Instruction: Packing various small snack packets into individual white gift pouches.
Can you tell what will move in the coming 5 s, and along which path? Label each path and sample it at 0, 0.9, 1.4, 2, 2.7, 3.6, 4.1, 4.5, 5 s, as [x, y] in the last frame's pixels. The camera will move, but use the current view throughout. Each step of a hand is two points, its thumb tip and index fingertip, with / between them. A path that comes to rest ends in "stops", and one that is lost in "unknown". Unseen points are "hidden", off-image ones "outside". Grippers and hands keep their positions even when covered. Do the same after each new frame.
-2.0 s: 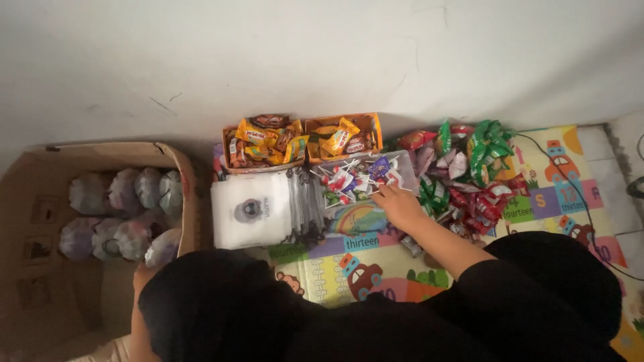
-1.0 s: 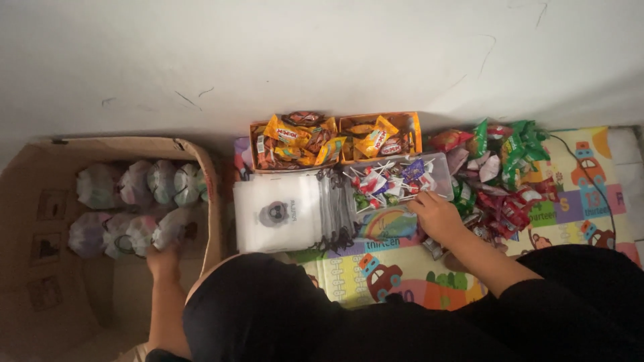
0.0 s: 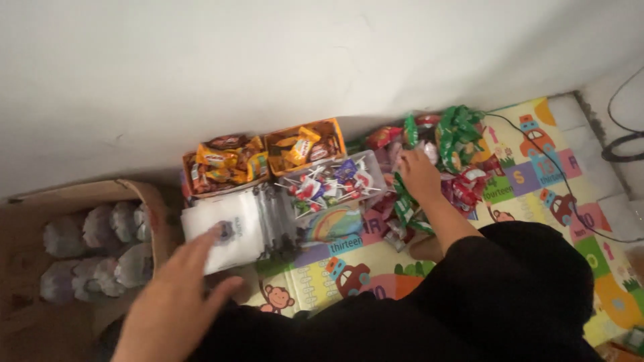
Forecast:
green Garuda Rosta packet: [411, 131] [399, 115] [371, 125] [295, 190] [296, 168] stops
left hand: [236, 280]/[217, 227] [300, 227]/[304, 209] [307, 213]/[304, 196] [305, 203]/[278, 179] [305, 231]/[303, 209] [309, 233]/[307, 195] [313, 227]/[312, 193] [316, 224]/[317, 194] [315, 223]/[316, 194]
right hand: [402, 162]/[401, 157] [392, 139]/[396, 127] [398, 113]/[392, 116] [300, 206]/[305, 182] [296, 176]/[302, 150] [387, 140]/[385, 120] [414, 185]/[422, 181] [419, 174]/[426, 175] [425, 170]/[429, 173]

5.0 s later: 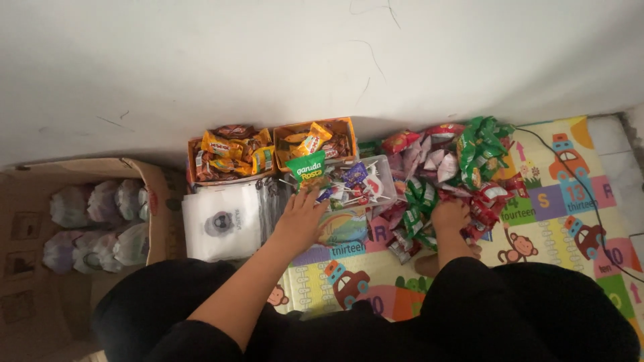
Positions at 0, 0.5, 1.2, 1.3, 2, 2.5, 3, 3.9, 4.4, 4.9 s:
red snack packet: [455, 201] [409, 153] [281, 243] [281, 241] [307, 211] [291, 218] [289, 225] stops
small yellow snack packet: [313, 140] [313, 140] [313, 140] [313, 140] [313, 140] [313, 140] [314, 143] [309, 200] [322, 206] [316, 208]
left hand: [317, 233]/[324, 204] [330, 229]/[328, 196] [325, 211]/[316, 192] [323, 216]/[313, 196] [280, 215]/[265, 197] [285, 226]/[268, 207] [284, 225]/[272, 207] [306, 201]/[305, 200] [273, 219]/[262, 208] [269, 227]/[259, 219]
right hand: [443, 201]/[447, 205] [436, 130]/[427, 137] [325, 219]/[319, 182] [322, 210]/[319, 191] [328, 198]/[337, 175] [320, 203]/[335, 169] [328, 137]/[329, 136] [312, 220]/[304, 189] [332, 212]/[323, 199] [324, 211]/[322, 205]

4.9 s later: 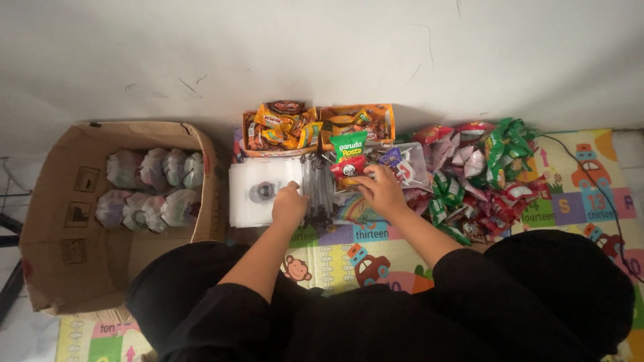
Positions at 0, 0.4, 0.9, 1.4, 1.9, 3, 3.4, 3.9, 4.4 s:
green Garuda Rosta packet: [349, 147] [349, 147] [349, 147] [349, 147] [349, 147] [348, 144] [377, 144] [371, 155] [346, 151]
white bear-print drawstring pouch: [266, 191] [271, 187] [298, 178] [313, 174] [332, 170] [307, 165] [310, 165] [317, 163] [318, 150]
left hand: [306, 196]/[296, 189] [298, 189]/[298, 181] [321, 183]/[322, 171] [338, 189]/[339, 179] [334, 176]/[344, 172] [315, 168]/[313, 161] [331, 165]/[334, 159] [343, 169]/[343, 149] [345, 180]/[353, 146]
right hand: [358, 186]/[357, 179] [355, 190]/[347, 171] [341, 173]/[340, 161] [342, 169]/[343, 155] [344, 175]/[343, 171] [356, 151]/[349, 129] [384, 152]/[388, 138] [378, 161]/[382, 150] [360, 170]/[357, 153]

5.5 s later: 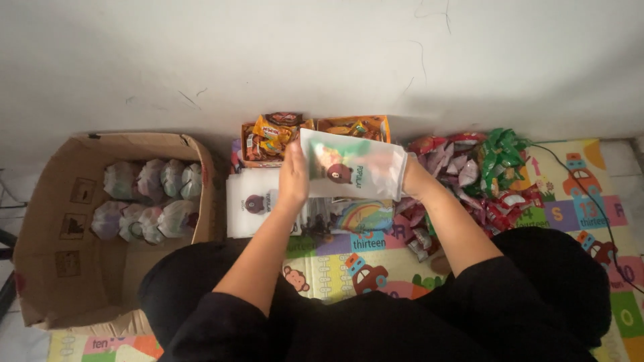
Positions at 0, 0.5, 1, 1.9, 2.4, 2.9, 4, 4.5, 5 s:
green Garuda Rosta packet: [337, 156] [337, 153] [307, 138] [313, 136] [324, 142] [331, 144] [292, 127] [296, 133] [316, 132]
red snack packet: hidden hidden [346, 188] [411, 119] [379, 138] [369, 154] [307, 149] [316, 154] [335, 159]
small yellow snack packet: [357, 190] [357, 190] [357, 190] [357, 190] [357, 190] [357, 190] [357, 190] [385, 163] [424, 134]
white bear-print drawstring pouch: [351, 167] [358, 167] [332, 143] [342, 139] [349, 145] [358, 153] [327, 129] [332, 134] [351, 141]
left hand: [295, 146]/[301, 141] [351, 170]/[316, 140] [328, 159]/[296, 140] [334, 155]/[311, 137] [343, 163]/[319, 143] [355, 177]/[332, 142] [326, 148]/[291, 128] [329, 145]/[299, 126] [348, 161]/[323, 132]
right hand: [381, 161]/[375, 156] [390, 149]/[385, 145] [347, 185]/[353, 173] [428, 121]/[433, 101] [392, 145]/[397, 130] [379, 163]/[387, 144] [387, 149]/[396, 136] [379, 166]/[381, 160] [423, 146]/[441, 121]

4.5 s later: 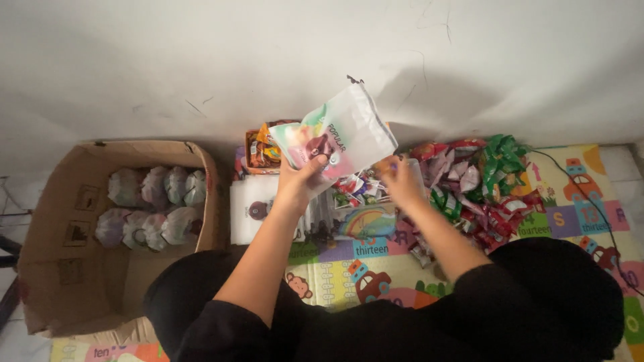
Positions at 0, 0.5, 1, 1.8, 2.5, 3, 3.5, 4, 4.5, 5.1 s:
green Garuda Rosta packet: [301, 138] [320, 137] [350, 149] [327, 141] [310, 135] [308, 136] [330, 141] [318, 131] hidden hidden
red snack packet: [320, 159] [339, 164] [353, 180] [340, 171] [331, 168] [332, 169] [346, 175] [346, 166] hidden hidden
small yellow snack packet: [388, 168] [427, 139] hidden hidden hidden hidden hidden hidden hidden hidden
white bear-print drawstring pouch: [336, 139] [355, 146] [374, 167] [355, 153] [346, 143] [343, 143] [361, 153] [360, 133] [368, 158] [364, 179]
small purple candy packet: hidden hidden hidden hidden [392, 172] [413, 119] [374, 148] [355, 134] hidden hidden
left hand: [333, 150]/[303, 131] [352, 165]/[327, 137] [368, 192]/[351, 151] [357, 168]/[335, 142] [333, 161]/[321, 146] [336, 158]/[326, 143] [357, 164]/[350, 151] [346, 153]/[341, 135] [330, 148]/[317, 129] [316, 160]/[317, 167]
right hand: [382, 171]/[384, 165] [426, 151]/[443, 126] [408, 173]/[411, 153] [393, 167]/[403, 167] [385, 179]/[383, 179] [421, 119]/[433, 110] [415, 132]/[398, 141] [427, 124]/[431, 100] [380, 147]/[383, 144] [410, 147]/[394, 145]

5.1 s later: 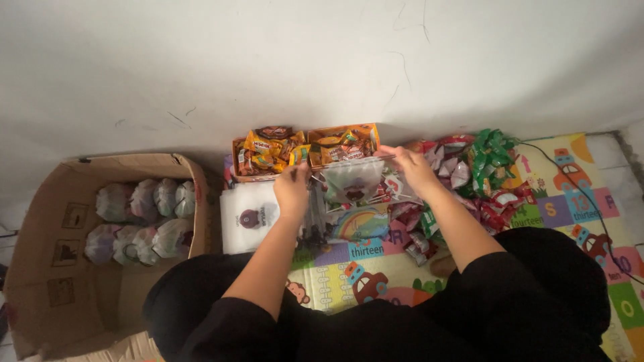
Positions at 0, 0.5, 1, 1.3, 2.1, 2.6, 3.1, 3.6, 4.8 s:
white bear-print drawstring pouch: [353, 182] [354, 183] [351, 179] [344, 181] [363, 190] [348, 187] [343, 176] [346, 182] [345, 181]
left hand: [305, 166]/[306, 172] [293, 168]/[298, 176] [321, 172]/[309, 164] [351, 197]/[320, 160] [372, 216]/[349, 177] [319, 169]/[322, 182] [325, 178]/[320, 163] [324, 176]/[320, 177] [311, 160]/[316, 172]
right hand: [396, 148]/[380, 146] [402, 152]/[399, 139] [356, 166]/[366, 136] [346, 172]/[353, 159] [368, 148]/[371, 147] [368, 196]/[362, 169] [365, 176]/[365, 170] [370, 178]/[373, 177] [360, 170]/[359, 174]

